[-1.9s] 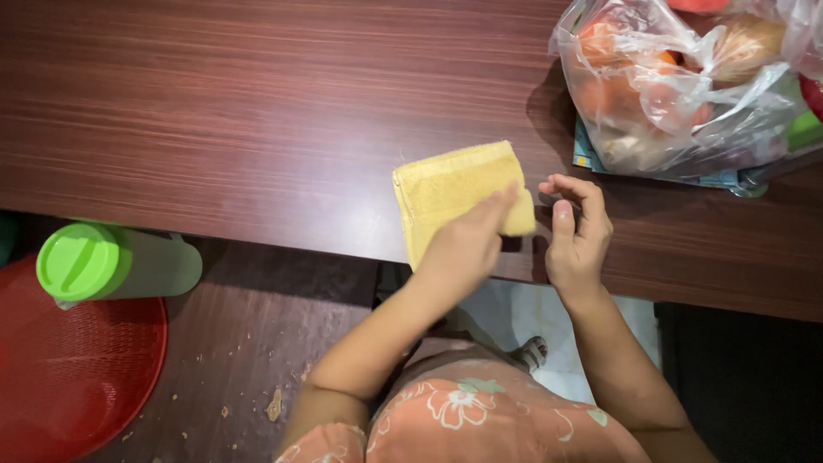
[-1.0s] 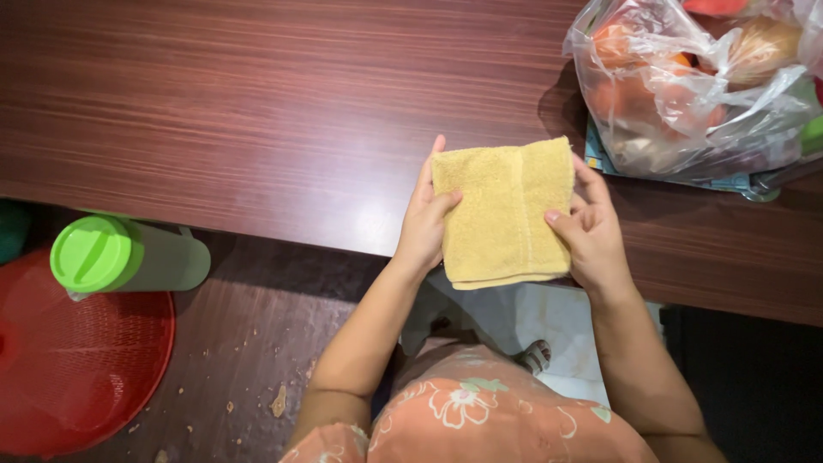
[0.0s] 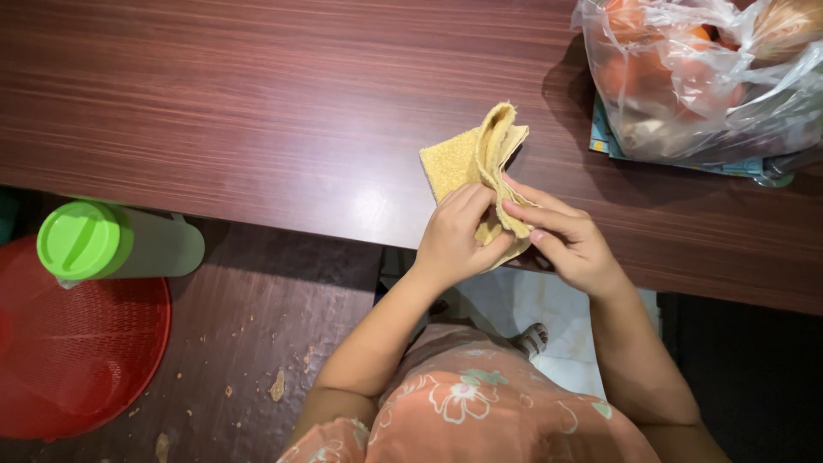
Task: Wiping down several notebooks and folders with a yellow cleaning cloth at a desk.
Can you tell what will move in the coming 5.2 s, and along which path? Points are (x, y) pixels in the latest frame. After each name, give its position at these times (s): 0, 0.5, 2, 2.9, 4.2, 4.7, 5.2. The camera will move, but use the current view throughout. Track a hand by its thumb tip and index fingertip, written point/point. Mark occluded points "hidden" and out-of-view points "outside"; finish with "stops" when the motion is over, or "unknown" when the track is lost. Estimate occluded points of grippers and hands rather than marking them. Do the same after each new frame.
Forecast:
yellow cleaning cloth: (478, 174) (484, 176) (451, 186) (490, 234) (479, 220) (490, 217) (482, 215)
left hand: (511, 232)/(497, 204) (518, 228)/(499, 213) (336, 219)/(341, 204) (369, 203)/(363, 185) (374, 164)/(372, 157) stops
right hand: (534, 234)/(508, 207) (525, 214)/(524, 192) (607, 188)/(616, 178) (622, 167)/(631, 164) (575, 171)/(576, 161) (626, 151)/(623, 151) (584, 162)/(585, 153)

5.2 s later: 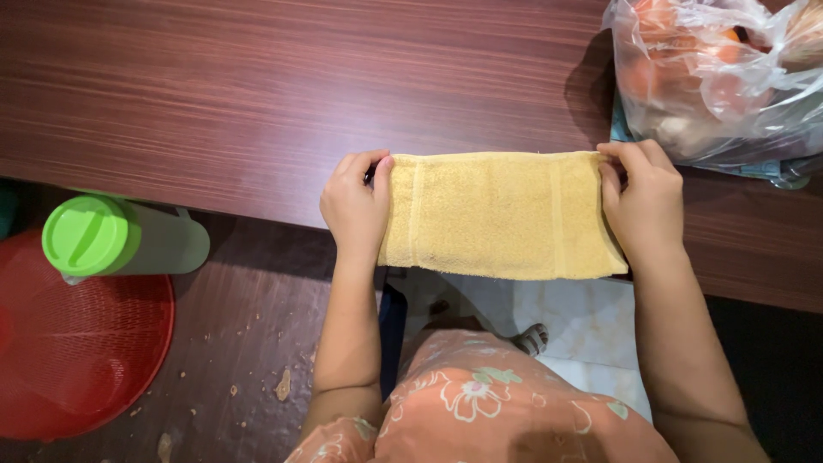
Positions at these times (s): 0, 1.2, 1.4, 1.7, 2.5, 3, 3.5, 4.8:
yellow cleaning cloth: (496, 213) (494, 214) (495, 215) (496, 216) (498, 222) (513, 212) (523, 201) (547, 216)
left hand: (387, 157)/(384, 155) (378, 158)/(377, 156) (367, 201)/(356, 192) (381, 246)/(338, 237) (391, 267)/(403, 231) (461, 228)/(457, 159) (504, 231)/(515, 205) (482, 243)/(477, 212)
right hand: (602, 163)/(604, 153) (522, 228)/(525, 177) (523, 227)/(526, 178) (485, 237)/(483, 180) (456, 257)/(452, 202) (554, 195)/(521, 173) (559, 224)/(566, 144) (597, 209)/(605, 158)

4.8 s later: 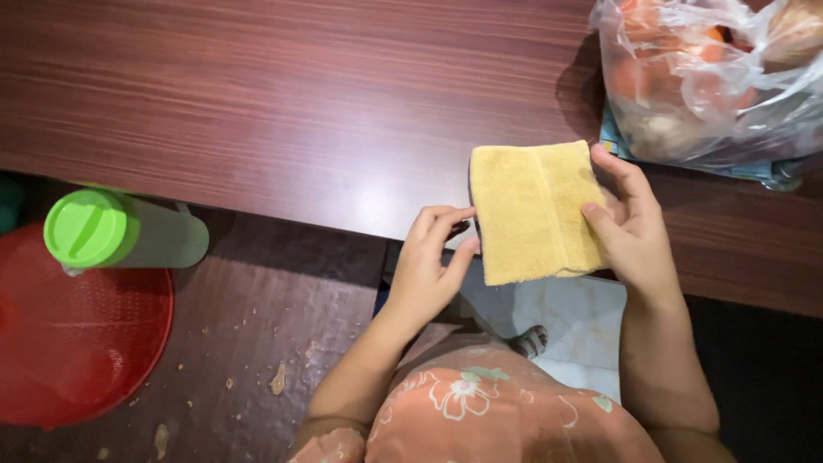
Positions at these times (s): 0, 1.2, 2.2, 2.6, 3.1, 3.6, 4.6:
yellow cleaning cloth: (538, 212) (528, 205) (501, 191) (499, 190) (505, 192) (509, 195) (506, 181)
left hand: (471, 239)/(467, 208) (484, 206)/(489, 185) (454, 210)/(454, 143) (456, 216)/(456, 140) (466, 196)/(461, 147) (460, 192)/(453, 146) (450, 184)/(445, 142)
right hand: (586, 205)/(594, 155) (579, 208)/(589, 172) (564, 202)/(566, 179) (531, 203)/(547, 162) (549, 198)/(549, 166) (558, 200)/(561, 166) (549, 176)/(562, 136)

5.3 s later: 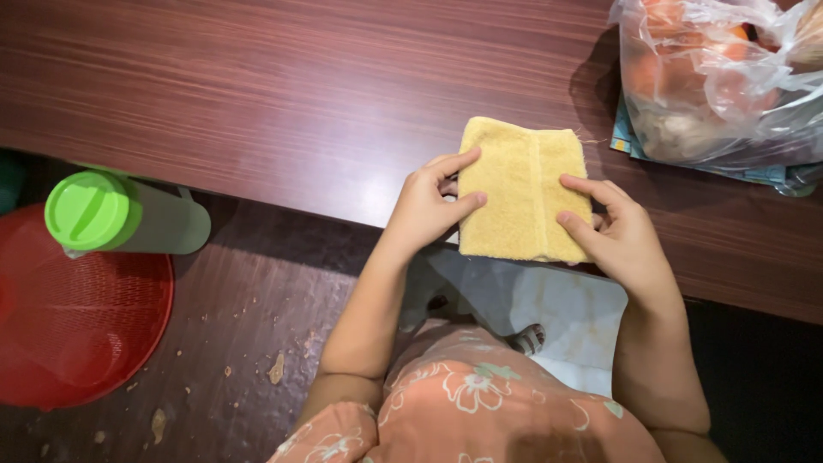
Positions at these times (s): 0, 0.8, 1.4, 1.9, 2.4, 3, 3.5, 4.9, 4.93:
yellow cleaning cloth: (525, 192) (522, 191) (515, 185) (514, 189) (516, 186) (516, 190) (522, 185) (784, 287) (812, 292)
left hand: (479, 195)/(477, 151) (467, 208)/(477, 145) (489, 203)/(476, 140) (481, 143)/(475, 119) (482, 143)/(472, 109) (494, 209)/(463, 141) (491, 183)/(476, 180) (771, 218)/outside (764, 197)/outside
right hand: (561, 217)/(560, 184) (570, 231)/(573, 188) (495, 214)/(510, 158) (498, 218)/(511, 160) (501, 218)/(514, 162) (501, 221)/(519, 160) (544, 200)/(555, 157) (814, 314)/outside outside

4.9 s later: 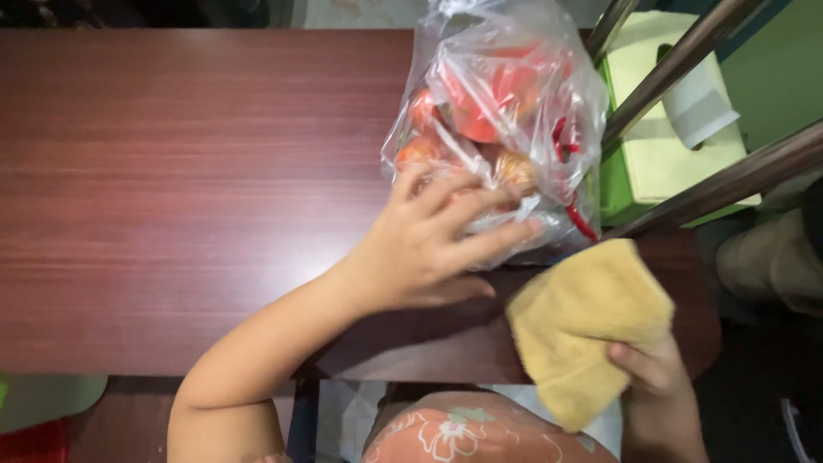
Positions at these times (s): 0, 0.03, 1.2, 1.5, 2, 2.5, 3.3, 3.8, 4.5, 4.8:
yellow cleaning cloth: (589, 328) (607, 329) (612, 319) (599, 291) (538, 143) (529, 175) (478, 228) (453, 277) (557, 274) (479, 189)
clear plastic bag of vegetables: (499, 135) (499, 135) (531, 156) (454, 155) (369, 119) (364, 127) (340, 123) (324, 116) stops
dark blue cartoon-print folder: hidden hidden hidden (519, 150) (519, 150) (519, 150) (481, 218) (461, 261) (440, 263) (399, 271)
cream sea-creature-print folder: hidden hidden hidden (530, 231) (530, 231) (530, 231) (491, 287) (496, 282) (464, 335) (406, 355)
light blue patterned folder: (428, 230) (428, 230) (428, 230) (428, 230) (428, 230) (428, 230) (469, 307) (450, 360) (451, 360) (395, 368)
left hand: (496, 293)/(543, 232) (491, 276)/(526, 220) (488, 87)/(505, 13) (384, 33)/outside outside outside (338, 110)/(274, 16) (400, 300)/(385, 263) (418, 295)/(375, 231) (358, 295)/(321, 240)
right hand: (609, 348)/(604, 278) (618, 347)/(616, 278) (620, 337)/(629, 297) (621, 305)/(634, 276) (564, 139)/(590, 122) (556, 202)/(566, 179) (484, 291)/(495, 234) (472, 335)/(484, 304) (582, 285)/(615, 282) (456, 213)/(460, 166)

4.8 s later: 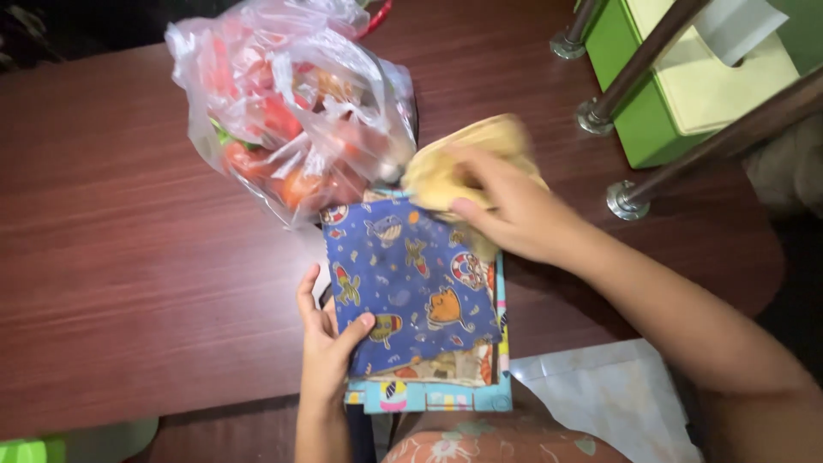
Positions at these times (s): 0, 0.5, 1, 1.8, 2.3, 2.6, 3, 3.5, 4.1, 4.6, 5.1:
yellow cleaning cloth: (473, 167) (465, 74) (501, 32) (712, 233) (686, 207) (649, 237) (649, 237) (649, 237) hidden hidden hidden
dark blue cartoon-print folder: (409, 283) (401, 266) (405, 257) (425, 267) (479, 249) (475, 252) (479, 371) (467, 431) outside outside outside
cream sea-creature-print folder: (437, 360) (452, 307) (455, 303) (466, 330) (532, 287) (531, 284) (455, 255) stops
light blue patterned folder: (431, 395) (484, 264) (489, 255) (450, 399) (537, 355) (537, 350) (500, 264) stops
left hand: (372, 317)/(318, 265) (367, 306)/(311, 264) (372, 299)/(318, 259) (392, 307)/(344, 260) (463, 295)/(403, 262) (457, 304)/(427, 270) (453, 415)/(428, 342) (433, 460)/(428, 397) outside outside outside
right hand: (455, 206)/(448, 151) (423, 58)/(417, 30) (456, 24)/outside (679, 220)/(693, 196) (737, 183)/(761, 155) (715, 254)/(729, 238) (549, 349)/(527, 304) outside/(399, 459) outside outside outside/(359, 451)

